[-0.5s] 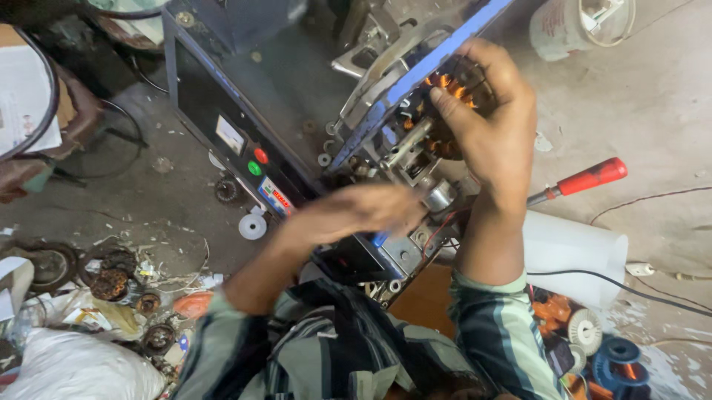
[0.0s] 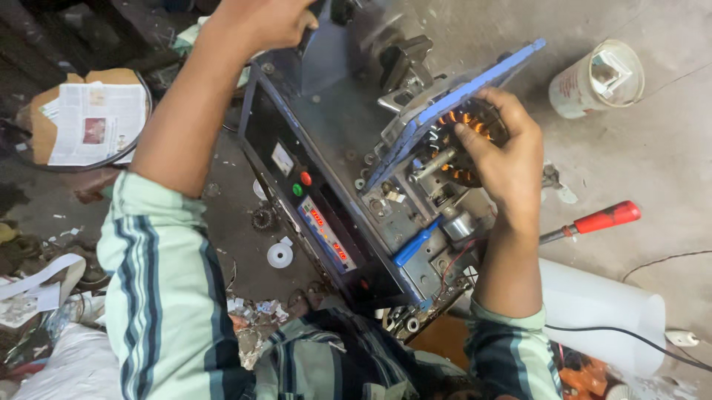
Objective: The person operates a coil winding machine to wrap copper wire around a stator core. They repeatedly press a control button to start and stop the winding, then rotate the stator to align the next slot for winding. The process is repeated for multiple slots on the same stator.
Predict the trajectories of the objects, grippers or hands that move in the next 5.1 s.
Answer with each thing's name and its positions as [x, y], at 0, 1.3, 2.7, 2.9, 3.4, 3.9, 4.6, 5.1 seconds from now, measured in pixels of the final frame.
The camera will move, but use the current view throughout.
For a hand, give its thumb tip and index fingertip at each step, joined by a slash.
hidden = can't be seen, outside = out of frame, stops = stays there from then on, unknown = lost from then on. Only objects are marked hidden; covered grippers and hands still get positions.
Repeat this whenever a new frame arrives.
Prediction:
stator core with copper windings: [465, 142] [464, 150] [465, 185] [468, 183] [472, 163] [470, 167] [471, 168] [470, 157]
left hand: [307, 28]/[308, 8] [353, 160]/[342, 151] [444, 188]/[447, 163] [458, 180]/[460, 148] [440, 147]/[457, 137] [450, 147]/[459, 138] [442, 152]/[459, 137] [424, 141]/[449, 133]
right hand: [458, 130]/[476, 96] [459, 135]/[477, 102] [467, 185]/[485, 168] [473, 184]/[493, 163] [475, 162]/[495, 134] [474, 164]/[496, 138] [480, 166]/[503, 140] [474, 155]/[496, 125]

